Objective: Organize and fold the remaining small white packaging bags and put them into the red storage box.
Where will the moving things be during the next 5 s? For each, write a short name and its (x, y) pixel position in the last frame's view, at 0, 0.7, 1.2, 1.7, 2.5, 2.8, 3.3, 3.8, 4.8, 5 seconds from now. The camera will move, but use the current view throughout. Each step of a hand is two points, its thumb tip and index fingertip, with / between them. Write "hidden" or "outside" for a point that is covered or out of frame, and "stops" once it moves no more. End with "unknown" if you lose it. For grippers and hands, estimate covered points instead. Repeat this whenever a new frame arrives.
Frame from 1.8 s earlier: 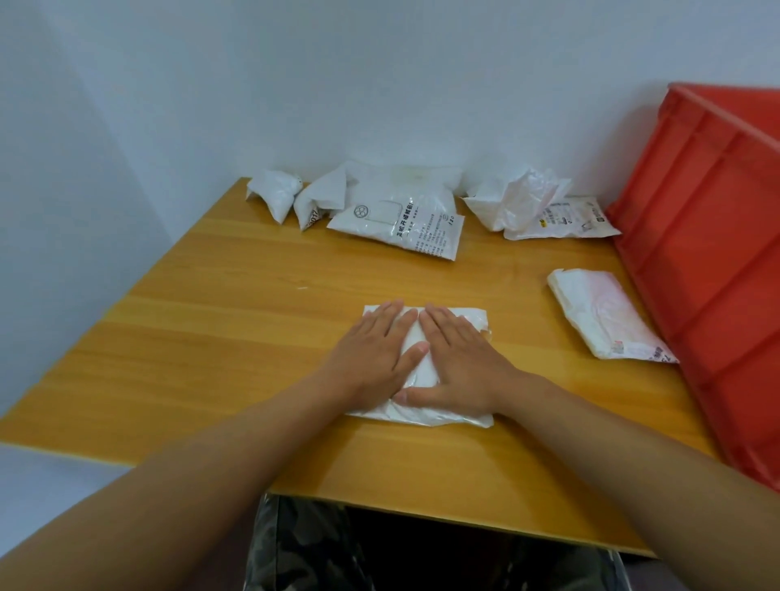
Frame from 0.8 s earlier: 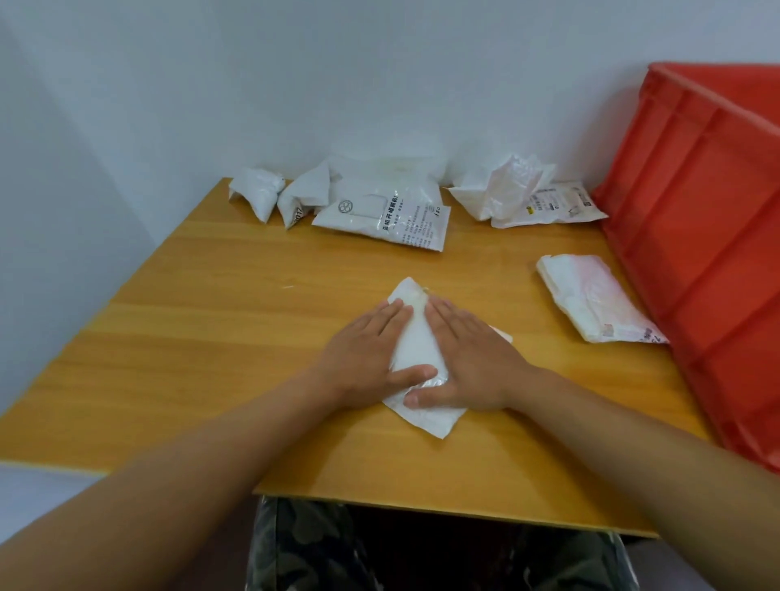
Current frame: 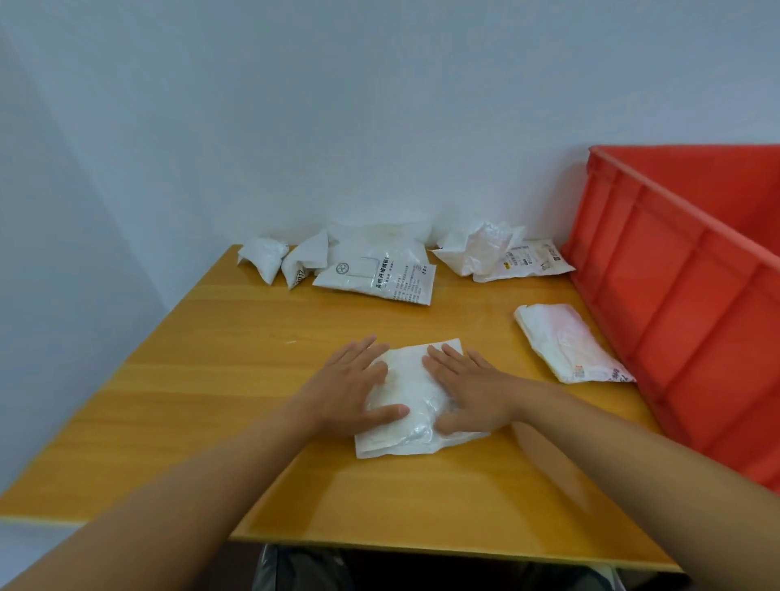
square white mailer bag with barcode label: (414, 400) (410, 400) (418, 396) (421, 400) (419, 395) (429, 397) (436, 400) (436, 402) (429, 391) (428, 390)
left hand: (410, 410)/(388, 379) (424, 430)/(415, 359) (434, 409)/(411, 359) (418, 431)/(397, 392) (432, 423)/(415, 355) (428, 402)/(409, 367) (422, 378)/(420, 347) (420, 382)/(420, 348) (402, 386)/(427, 370) (408, 383)/(432, 369)
right hand: (428, 422)/(422, 353) (413, 445)/(421, 355) (429, 428)/(421, 346) (418, 451)/(421, 358) (420, 426)/(422, 354) (442, 404)/(423, 372) (417, 398)/(426, 351) (418, 401)/(423, 352) (466, 439)/(443, 399) (469, 438)/(446, 406)

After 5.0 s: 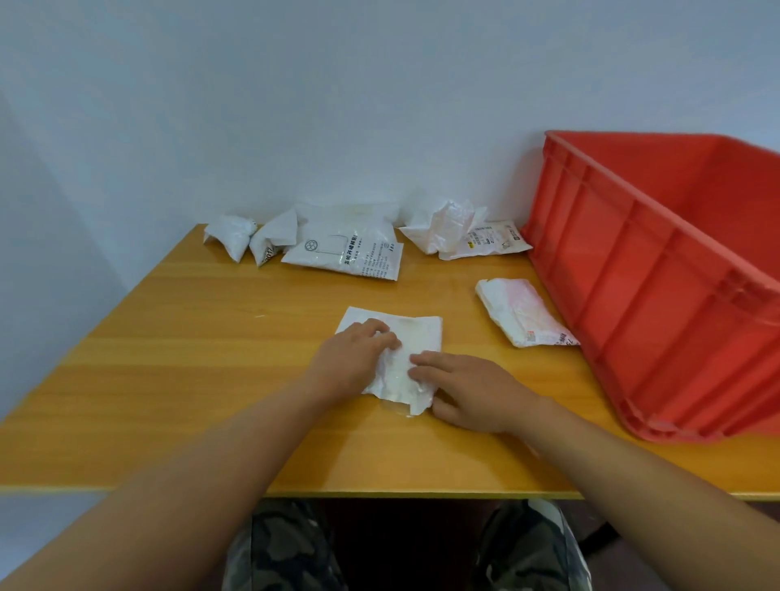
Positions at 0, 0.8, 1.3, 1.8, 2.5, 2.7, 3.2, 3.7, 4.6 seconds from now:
square white mailer bag with barcode label: (392, 357) (395, 338) (410, 342) (430, 314) (418, 331) (420, 330) (466, 297) (631, 142) (617, 113)
left hand: (374, 351)/(397, 339) (391, 275)/(397, 260) (408, 262)/(405, 258) (416, 222)/(423, 231) (420, 225)/(411, 244) (414, 216)/(407, 229) (463, 176)/(443, 202) outside/(617, 27) (573, 58)/(580, 80)
right hand: (429, 398)/(409, 371) (420, 261)/(416, 271) (432, 257)/(429, 266) (455, 230)/(455, 243) (440, 227)/(439, 240) (429, 208)/(440, 232) (472, 159)/(503, 192) (689, 8)/(694, 41) (644, 55)/(647, 59)

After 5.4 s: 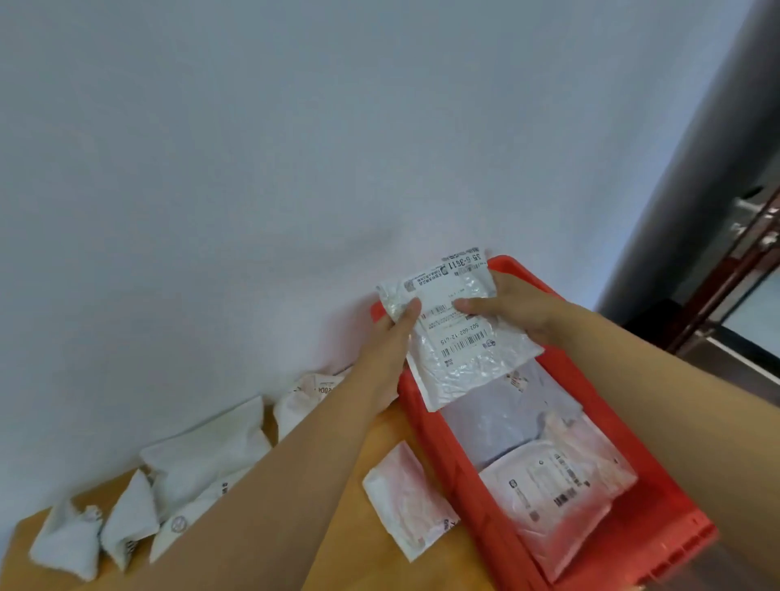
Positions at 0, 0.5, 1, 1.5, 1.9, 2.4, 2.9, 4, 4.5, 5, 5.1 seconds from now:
square white mailer bag with barcode label: (458, 329) (531, 414) (548, 490) (553, 496) (572, 484) (580, 489) (600, 478) (602, 467) stops
narrow white mailer bag with black print: (189, 518) (189, 518) (189, 518) (189, 518) (189, 518) (189, 518) (189, 518) (189, 518) (189, 518) (189, 518) (218, 508)
left hand: (422, 305)/(427, 307) (456, 393)/(445, 376) (464, 403)/(450, 394) (462, 408)/(449, 407) (462, 409)/(449, 410) (460, 410)/(449, 411) (460, 411)/(448, 413) (432, 391)/(417, 377) (273, 503)/(253, 475) outside outside
right hand: (455, 307)/(447, 295) (539, 386)/(529, 377) (555, 462)/(536, 411) (559, 451)/(525, 424) (509, 496)/(488, 447) (521, 488)/(502, 456) (542, 473)/(516, 435) (487, 394)/(478, 360) (324, 427)/(324, 397) (209, 548)/(216, 510) (204, 543)/(208, 498)

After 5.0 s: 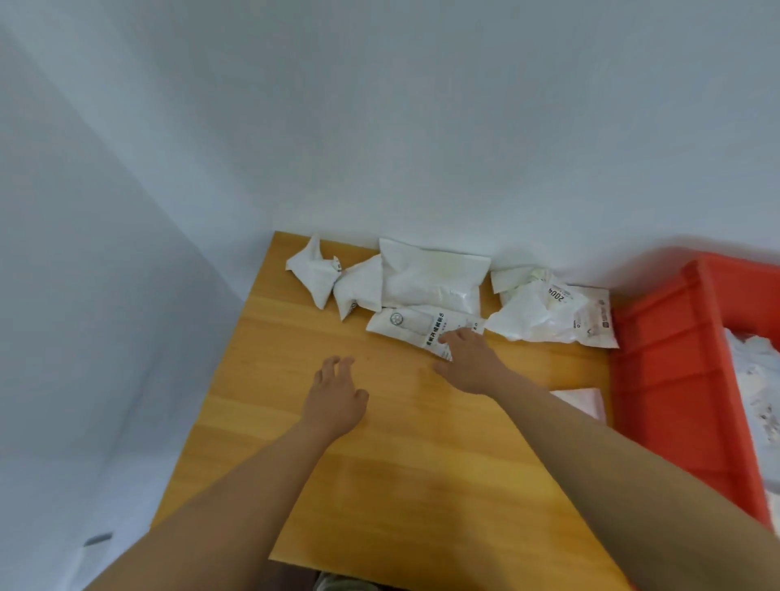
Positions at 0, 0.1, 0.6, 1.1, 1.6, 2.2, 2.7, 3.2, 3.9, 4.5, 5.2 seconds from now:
narrow white mailer bag with black print: (425, 328) (426, 329) (416, 376) (440, 421) (425, 419) (418, 418) (422, 396) (431, 391) (415, 413) (424, 421) (420, 406)
left hand: (360, 389)/(350, 358) (344, 392)/(334, 363) (328, 400)/(322, 376) (394, 400)/(392, 393) (396, 376)/(410, 374) (383, 348)/(421, 352) (415, 342)/(440, 343) (420, 339)/(446, 341) (424, 353)/(423, 363) (402, 409)/(381, 401) (404, 401)/(394, 373)
right hand: (435, 362)/(440, 335) (425, 353)/(432, 319) (397, 386)/(411, 344) (421, 451)/(432, 408) (406, 421)/(423, 392) (437, 392)/(425, 378) (438, 385)/(430, 373) (465, 374)/(461, 381) (479, 343)/(488, 371) (476, 390)/(470, 393) (444, 425)/(470, 384)

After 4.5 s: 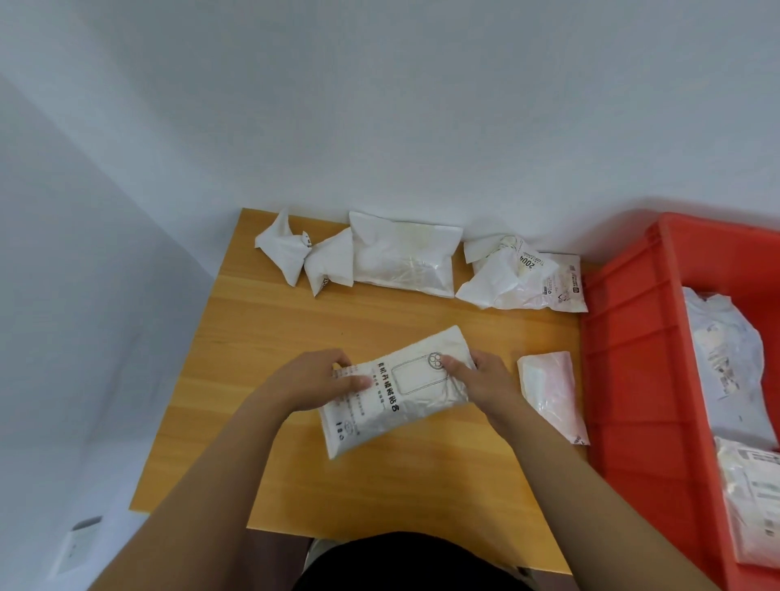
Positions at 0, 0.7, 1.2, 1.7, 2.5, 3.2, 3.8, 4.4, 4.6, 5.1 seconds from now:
narrow white mailer bag with black print: (397, 390) (398, 373) (397, 378) (396, 379) (396, 381) (395, 383) (396, 377) (400, 381) (398, 329) (397, 369)
left hand: (371, 378)/(352, 372) (378, 372)/(368, 345) (394, 387)/(382, 361) (400, 393)/(393, 356) (396, 393)/(390, 356) (392, 382)/(390, 355) (398, 368)/(390, 342) (369, 367)/(368, 346) (350, 341)/(352, 331) (371, 395)/(359, 382)
right hand: (444, 357)/(439, 360) (418, 393)/(443, 353) (400, 398)/(404, 353) (390, 398)/(400, 353) (391, 400)/(402, 353) (388, 395)/(401, 351) (392, 381)/(407, 360) (430, 378)/(436, 356) (447, 346)/(445, 337) (432, 414)/(437, 395)

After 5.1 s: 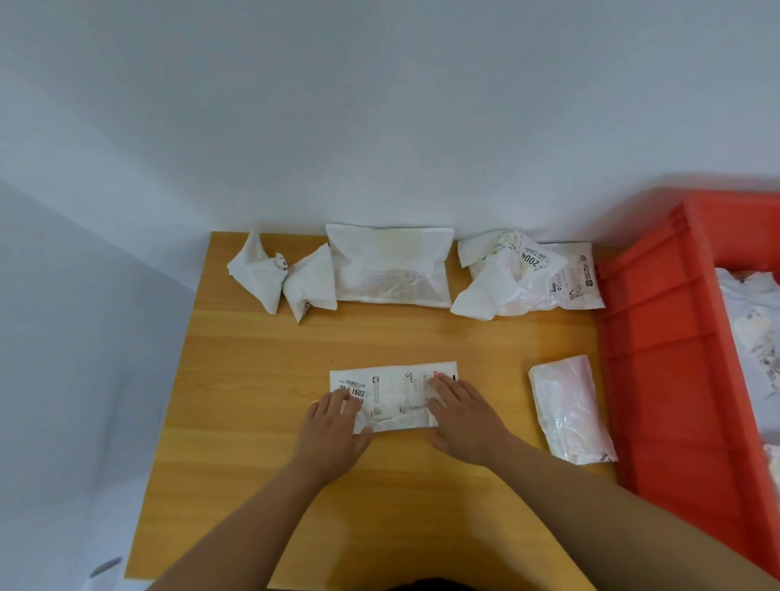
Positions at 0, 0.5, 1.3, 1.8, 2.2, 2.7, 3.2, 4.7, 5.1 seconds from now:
narrow white mailer bag with black print: (395, 396) (393, 397) (394, 398) (393, 397) (402, 399) (408, 461) (442, 399) outside (704, 467)
left hand: (367, 431)/(355, 416) (395, 407)/(383, 369) (393, 413)/(383, 366) (394, 405)/(377, 377) (393, 390)/(378, 359) (404, 430)/(389, 429) (427, 372)/(425, 375) (739, 372)/(748, 342) (734, 366)/(743, 348)
right hand: (438, 443)/(442, 418) (393, 414)/(394, 373) (396, 415)/(392, 368) (393, 420)/(393, 373) (438, 403)/(466, 367) (442, 436)/(452, 429) (446, 414)/(442, 399) outside (742, 500)/(738, 495)

